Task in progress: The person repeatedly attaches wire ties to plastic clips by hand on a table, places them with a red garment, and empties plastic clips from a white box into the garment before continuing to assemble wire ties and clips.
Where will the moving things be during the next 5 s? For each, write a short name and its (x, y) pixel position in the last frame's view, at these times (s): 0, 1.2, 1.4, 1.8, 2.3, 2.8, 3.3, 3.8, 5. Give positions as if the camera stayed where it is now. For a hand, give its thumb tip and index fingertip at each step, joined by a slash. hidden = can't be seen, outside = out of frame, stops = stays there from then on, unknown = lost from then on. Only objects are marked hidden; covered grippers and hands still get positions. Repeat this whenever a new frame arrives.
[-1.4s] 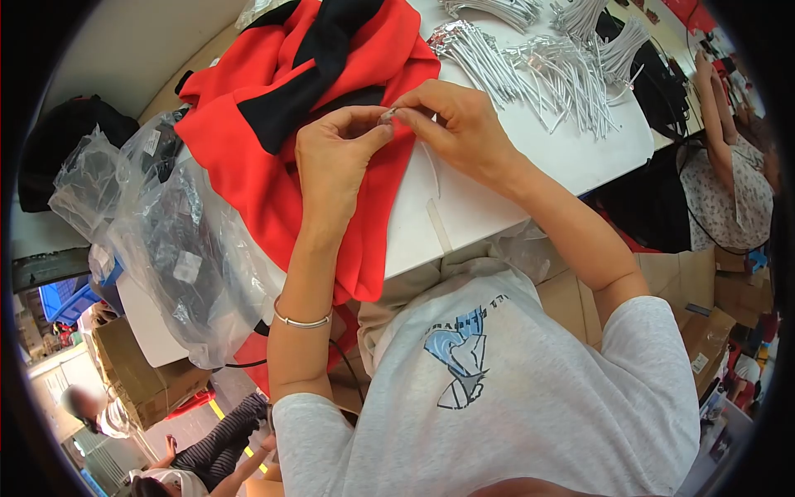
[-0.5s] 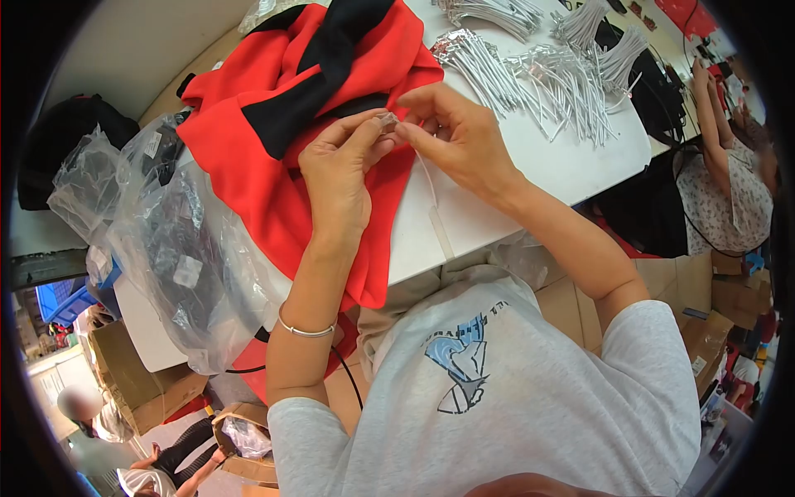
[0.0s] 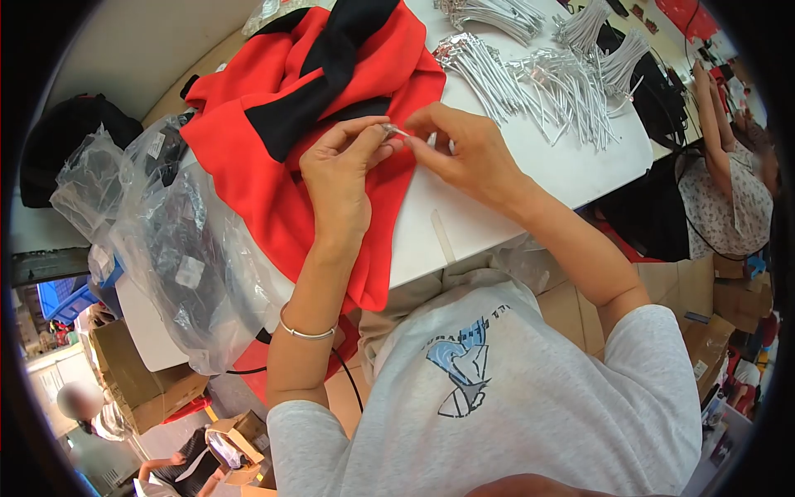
white wire tie with metal end: hidden hidden hidden (448, 63) (444, 121) (427, 106) (429, 120) (422, 129) hidden
left hand: (380, 125)/(386, 118) (355, 138)/(356, 121) (363, 123)/(360, 117) (399, 120)/(400, 115) (397, 122)/(391, 106) (389, 113)/(390, 101) (377, 110)/(385, 103) (390, 125)/(393, 121) (342, 144)/(353, 126)
right hand: (415, 142)/(408, 135) (464, 59)/(472, 58) (454, 64)/(460, 61) (454, 64)/(457, 62) (410, 103)/(405, 106) (413, 101)/(410, 100) (416, 117)/(405, 107) (420, 123)/(417, 119) (439, 76)/(446, 67)

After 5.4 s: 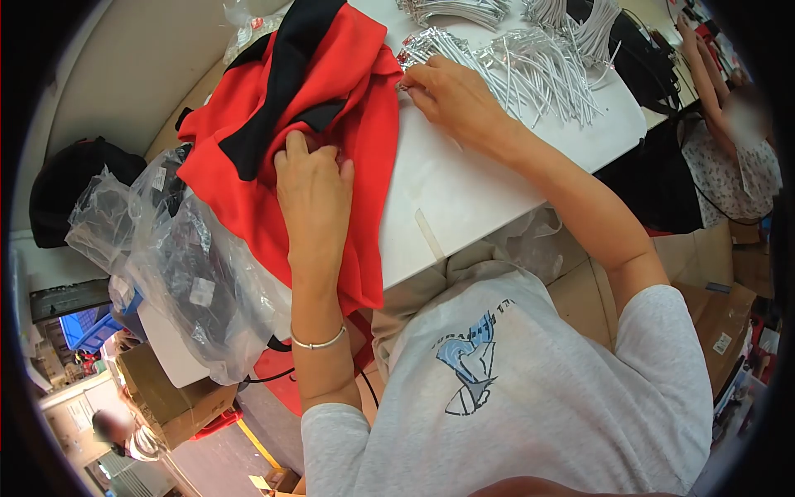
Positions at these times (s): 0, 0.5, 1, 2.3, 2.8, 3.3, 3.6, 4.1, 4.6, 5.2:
white wire tie with metal end: (437, 122) (412, 132) (396, 149) (402, 162) (403, 169) (406, 163) (417, 172) (418, 165) (417, 161) (518, 77)
small clear plastic clip: hidden (347, 125) (358, 124) (362, 124) (368, 128) (366, 129) (364, 134) (365, 134) (371, 139) (511, 47)
left hand: (329, 162)/(327, 148) (350, 136)/(350, 129) (351, 127)/(352, 111) (354, 131)/(352, 116) (361, 132)/(361, 119) (357, 131)/(359, 119) (354, 133)/(360, 122) (353, 132)/(358, 124) (361, 140)/(365, 129) (346, 136)/(354, 120)
right hand: (413, 87)/(414, 80) (392, 103)/(386, 107) (379, 118)/(371, 123) (379, 120)/(379, 128) (382, 124)/(380, 127) (381, 131)/(381, 135) (382, 135)/(378, 133) (387, 137)/(378, 134) (388, 142)/(377, 140) (518, 57)/(521, 51)

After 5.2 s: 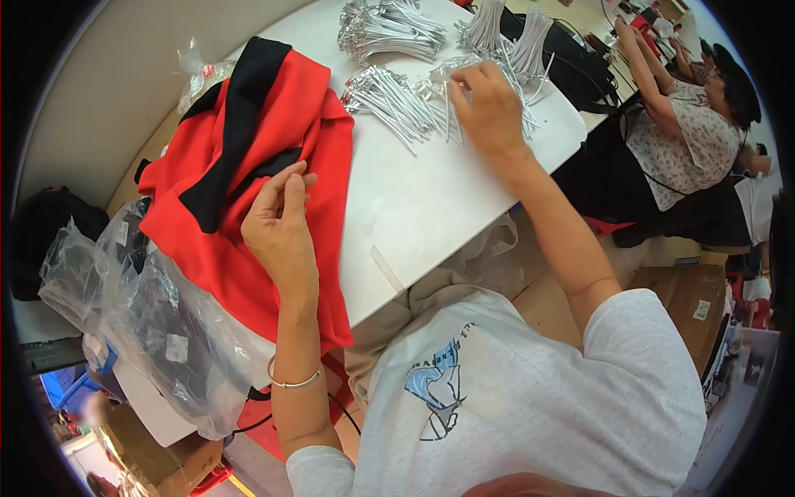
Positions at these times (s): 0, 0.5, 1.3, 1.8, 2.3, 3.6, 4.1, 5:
white wire tie with metal end: hidden hidden (344, 152) (343, 186) (345, 185) (338, 177) (445, 100) hidden
small clear plastic clip: hidden hidden hidden (303, 167) (298, 167) (303, 180) (422, 83) hidden
left hand: (296, 184)/(302, 167) (280, 210)/(292, 186) (287, 204)/(288, 194) (291, 170)/(297, 161) (289, 171)/(296, 160) (298, 179)/(300, 170) (287, 192)/(285, 177) (282, 227)/(283, 220)
right hand: (453, 86)/(455, 80) (354, 107)/(358, 103) (330, 145)/(323, 142) (316, 160)/(311, 157) (318, 160)/(314, 157) (329, 172)/(323, 170) (435, 83)/(436, 78) (385, 180)/(383, 180)

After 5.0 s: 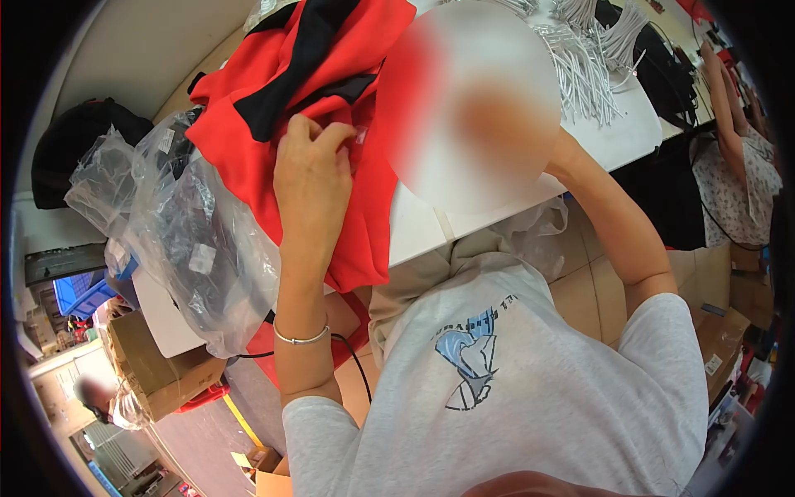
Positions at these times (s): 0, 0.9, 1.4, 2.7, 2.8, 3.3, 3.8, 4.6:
white wire tie with metal end: hidden hidden (432, 146) (444, 145) (447, 141) (429, 118) (463, 97) hidden
small clear plastic clip: hidden hidden (401, 106) (397, 106) (394, 108) (394, 115) (427, 90) hidden
left hand: (342, 149)/(345, 142) (359, 134)/(358, 130) (392, 109)/(394, 96) (390, 104)/(395, 97) (390, 103)/(395, 98) (384, 109)/(388, 102) (394, 116)/(396, 106) (335, 153)/(339, 148)
right hand: (463, 123)/(460, 124) (441, 119)/(446, 116) (412, 107)/(407, 108) (418, 106)/(411, 104) (420, 106)/(414, 103) (416, 115)/(409, 106) (460, 88)/(454, 83) (452, 36)/(456, 38)

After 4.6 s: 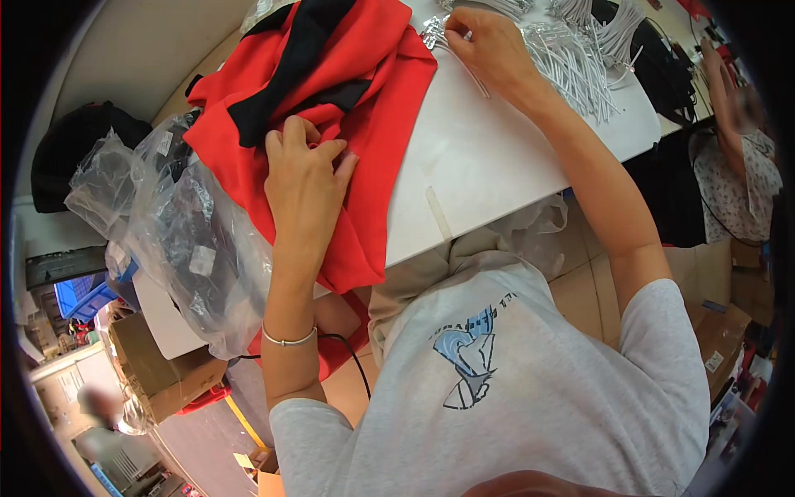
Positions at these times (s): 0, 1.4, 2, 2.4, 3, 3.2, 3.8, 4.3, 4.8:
white wire tie with metal end: (468, 68) (432, 127) (434, 101) (432, 103) (428, 108) (435, 113) (538, 68) hidden hidden
small clear plastic clip: hidden (388, 99) (394, 96) (395, 101) (388, 106) (399, 113) (517, 45) hidden hidden
left hand: (332, 154)/(336, 149) (386, 102)/(379, 73) (395, 97)/(397, 78) (384, 101)/(389, 95) (378, 100)/(384, 97) (390, 104)/(397, 100) (372, 103)/(373, 91) stops
right hand: (448, 35)/(452, 37) (406, 95)/(405, 96) (423, 97)/(419, 95) (415, 104)/(412, 100) (415, 106)/(408, 104) (424, 105)/(419, 105) (537, 56)/(533, 46) (490, 34)/(499, 38) (517, 47)/(526, 51)

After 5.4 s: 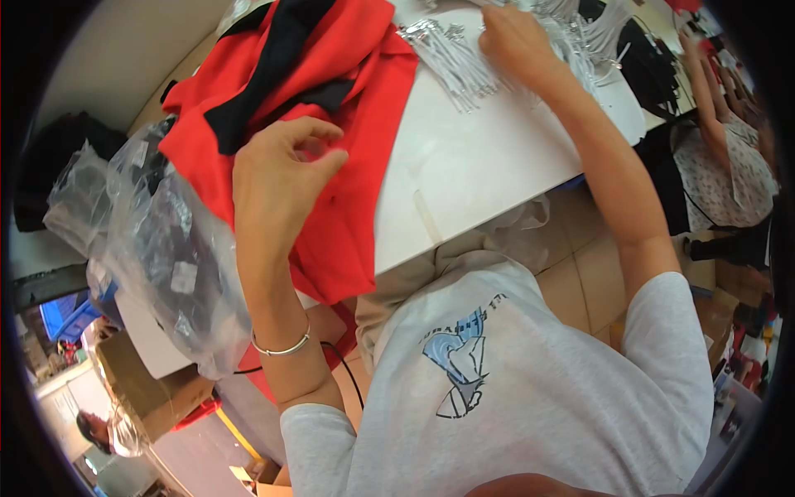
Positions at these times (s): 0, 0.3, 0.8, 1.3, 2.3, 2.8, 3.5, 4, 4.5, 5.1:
white wire tie with metal end: hidden hidden (520, 54) (440, 81) (431, 115) (429, 113) (419, 104) (422, 107) (412, 113) (474, 57)
small clear plastic clip: hidden hidden hidden (383, 91) (383, 94) (388, 99) (377, 96) (378, 104) (370, 112) (447, 25)
left hand: (321, 154)/(328, 141) (306, 182)/(310, 170) (333, 170)/(339, 155) (374, 89)/(375, 79) (369, 94)/(372, 86) (376, 94)/(378, 87) (363, 95)/(367, 93) (367, 99)/(372, 96) (362, 104)/(366, 100) (359, 86)/(361, 65)
right hand: (488, 31)/(491, 30) (493, 30)/(495, 31) (499, 18)/(501, 18) (430, 45)/(430, 52) (399, 89)/(404, 93) (399, 97)/(401, 99) (401, 99)/(396, 94) (408, 100)/(401, 96) (404, 103)/(405, 104) (468, 46)/(471, 40)

